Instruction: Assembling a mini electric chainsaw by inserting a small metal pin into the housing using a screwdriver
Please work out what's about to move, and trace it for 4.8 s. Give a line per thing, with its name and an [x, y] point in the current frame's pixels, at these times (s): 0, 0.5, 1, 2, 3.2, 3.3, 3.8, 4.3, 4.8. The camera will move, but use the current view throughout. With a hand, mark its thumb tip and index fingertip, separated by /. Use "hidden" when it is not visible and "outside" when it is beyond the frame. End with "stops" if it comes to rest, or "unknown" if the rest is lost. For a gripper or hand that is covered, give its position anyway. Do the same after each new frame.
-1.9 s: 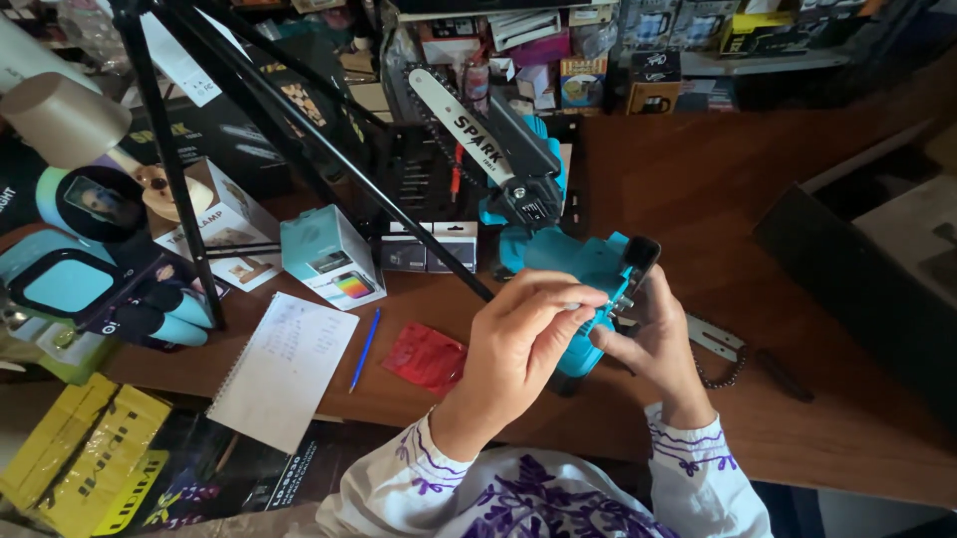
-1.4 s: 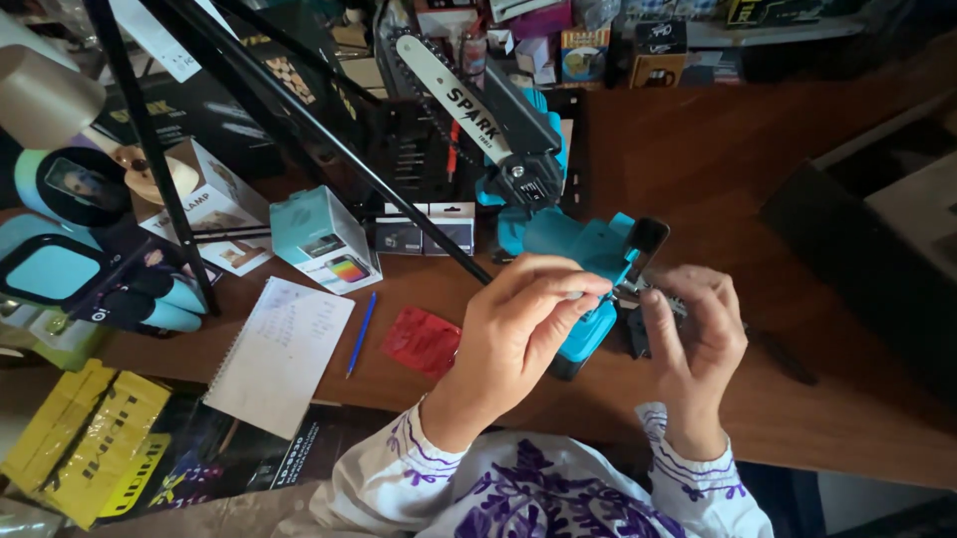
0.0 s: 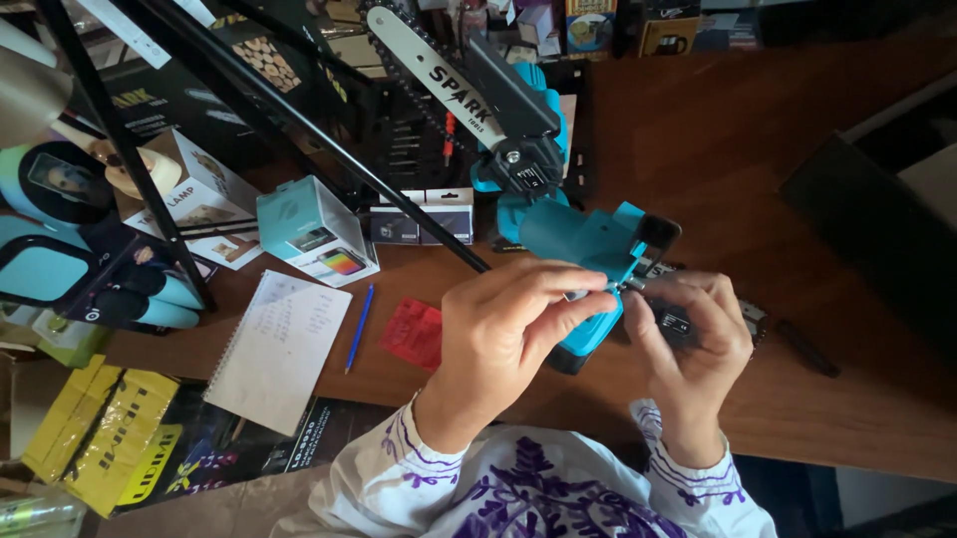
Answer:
thin silver screwdriver: [589, 293] [589, 297] [587, 297] [622, 298] hidden hidden hidden hidden hidden
left hand: [609, 306]/[598, 279] [613, 309]/[597, 284] [603, 305]/[600, 284] [616, 314]/[599, 266] [612, 312]/[595, 239] [626, 317]/[590, 239] [612, 311]/[586, 239] [608, 303]/[590, 239] [613, 310]/[583, 239]
right hand: [633, 293]/[643, 289] [625, 295]/[639, 293] [641, 290]/[647, 297] [663, 339]/[678, 311] [650, 306]/[619, 285] [638, 309]/[624, 281] [647, 305]/[608, 276] [640, 312]/[603, 275] [629, 321]/[598, 259]

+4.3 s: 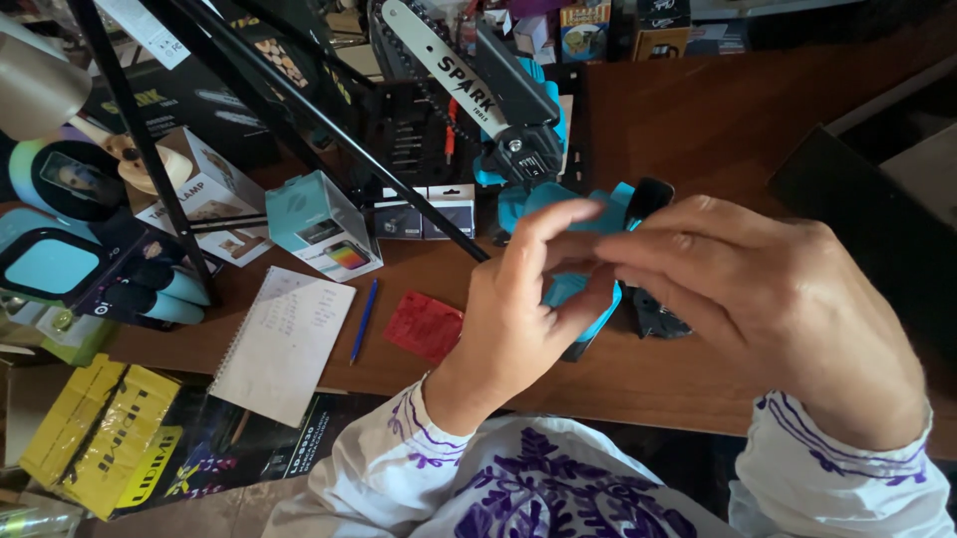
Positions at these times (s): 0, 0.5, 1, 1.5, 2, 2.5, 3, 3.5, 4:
left hand: [607, 276]/[590, 212] [612, 282]/[584, 212] [610, 278]/[582, 212] [613, 275]/[583, 213] [626, 284]/[583, 204] [625, 287]/[588, 205] [613, 289]/[588, 208] stops
right hand: [638, 276]/[603, 243] [627, 285]/[599, 227] [628, 279]/[610, 245] [620, 279]/[622, 248] [629, 267]/[623, 250] [627, 280]/[625, 255] [629, 274]/[628, 254] [638, 275]/[619, 255] [644, 272]/[617, 252]

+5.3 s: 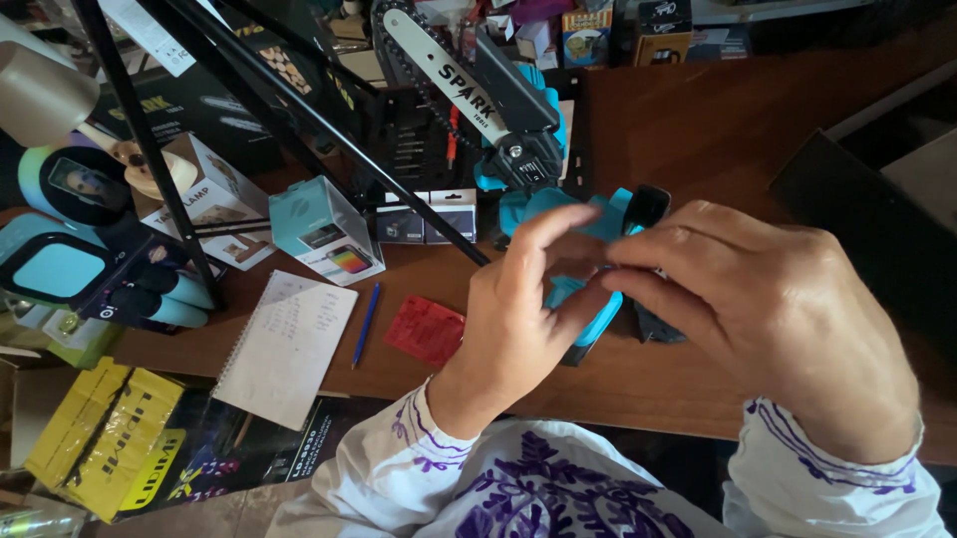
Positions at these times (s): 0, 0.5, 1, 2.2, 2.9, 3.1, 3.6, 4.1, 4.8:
right hand: [621, 285]/[622, 249] [622, 279]/[610, 237] [622, 282]/[619, 236] [633, 278]/[617, 257] [623, 287]/[623, 257] [640, 278]/[611, 255] [639, 275]/[613, 254] [643, 273]/[612, 253] [622, 272]/[633, 255]

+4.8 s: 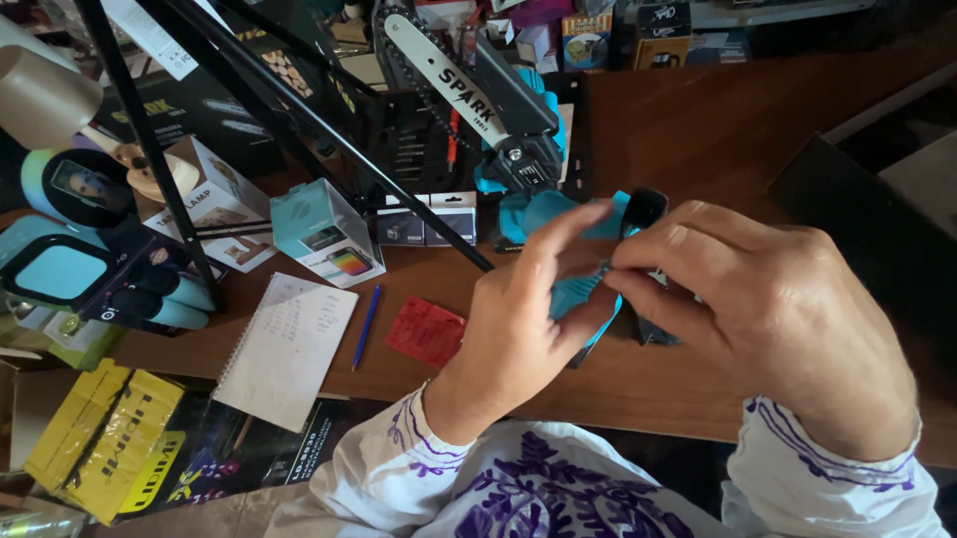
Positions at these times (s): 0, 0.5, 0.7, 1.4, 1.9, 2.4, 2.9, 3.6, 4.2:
thin silver screwdriver: [601, 271] [581, 274] [574, 276] [553, 280] [549, 281] [549, 279] [553, 284] [559, 303] [546, 259]
left hand: [615, 290]/[599, 213] [541, 258]/[552, 222] [528, 261]/[546, 251] [588, 284]/[577, 249] [587, 286]/[574, 249] [590, 284]/[574, 246] [613, 301]/[566, 234] [544, 321]/[577, 263] [533, 264]/[545, 241]
right hand: [620, 275]/[630, 257] [686, 285]/[698, 272] [639, 301]/[639, 304] [621, 277]/[624, 291] [624, 276]/[625, 291] [621, 276]/[625, 291] [643, 278]/[663, 252] [649, 340]/[646, 328] [624, 333]/[620, 333]

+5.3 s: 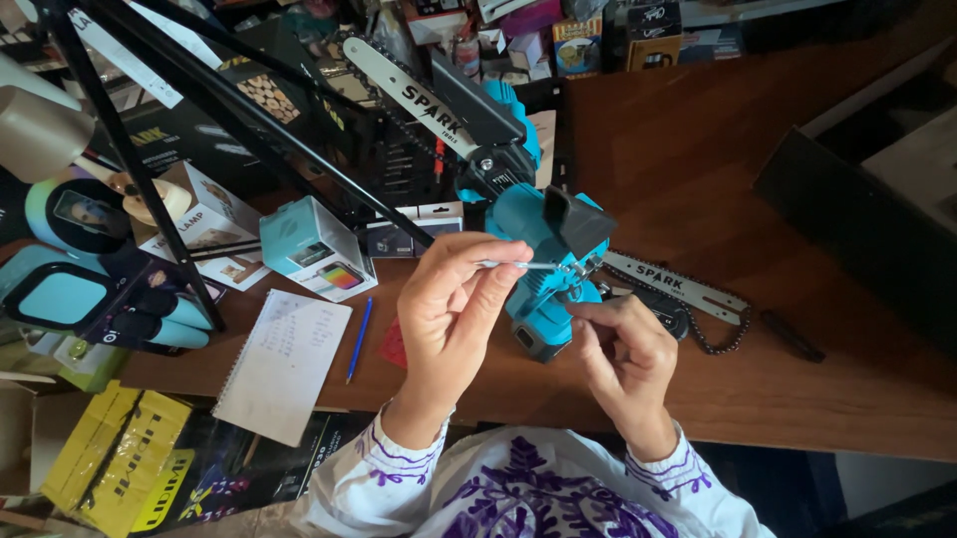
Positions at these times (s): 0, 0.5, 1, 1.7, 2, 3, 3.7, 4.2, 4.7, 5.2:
thin silver screwdriver: [522, 265] [527, 264] [527, 265] [511, 263] [504, 271] [509, 262] [501, 268] stops
left hand: [513, 266]/[520, 244] [520, 265]/[529, 243] [524, 267]/[532, 243] [531, 252]/[511, 269] [549, 265]/[526, 255] [536, 262]/[533, 256] [533, 265]/[526, 256] [531, 260]/[520, 261] [530, 271]/[525, 259] [525, 260]/[506, 271]
right hand: [574, 319]/[568, 308] [578, 319]/[572, 308] [584, 324]/[577, 310] [492, 262]/[524, 237] [500, 252]/[548, 254] [491, 266]/[519, 236] [496, 250]/[551, 259] [493, 265]/[557, 250] [503, 259]/[542, 275] [499, 247]/[543, 261]

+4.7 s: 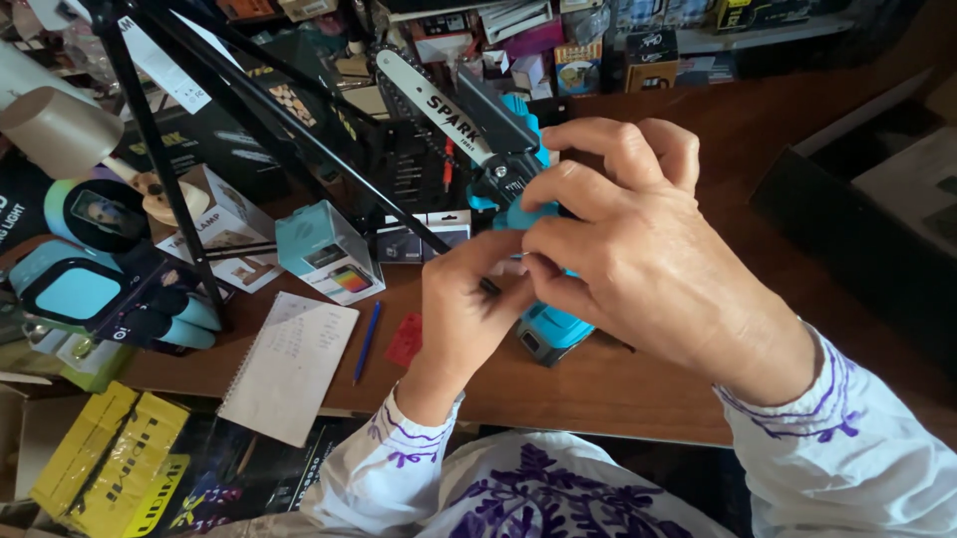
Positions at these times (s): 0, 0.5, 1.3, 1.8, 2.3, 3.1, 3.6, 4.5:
left hand: [541, 264]/[537, 251] [536, 253]/[519, 263] [544, 251]/[521, 263] [535, 254]/[527, 259] [546, 260]/[542, 245] [540, 254]/[534, 245] [547, 254]/[536, 250] [550, 260]/[543, 246]
right hand: [521, 245]/[556, 261] [517, 235]/[558, 248] [512, 246]/[555, 251] [505, 243]/[561, 240] [522, 240]/[555, 239] [528, 230]/[555, 236] [519, 238]/[572, 238] [520, 247]/[575, 236]

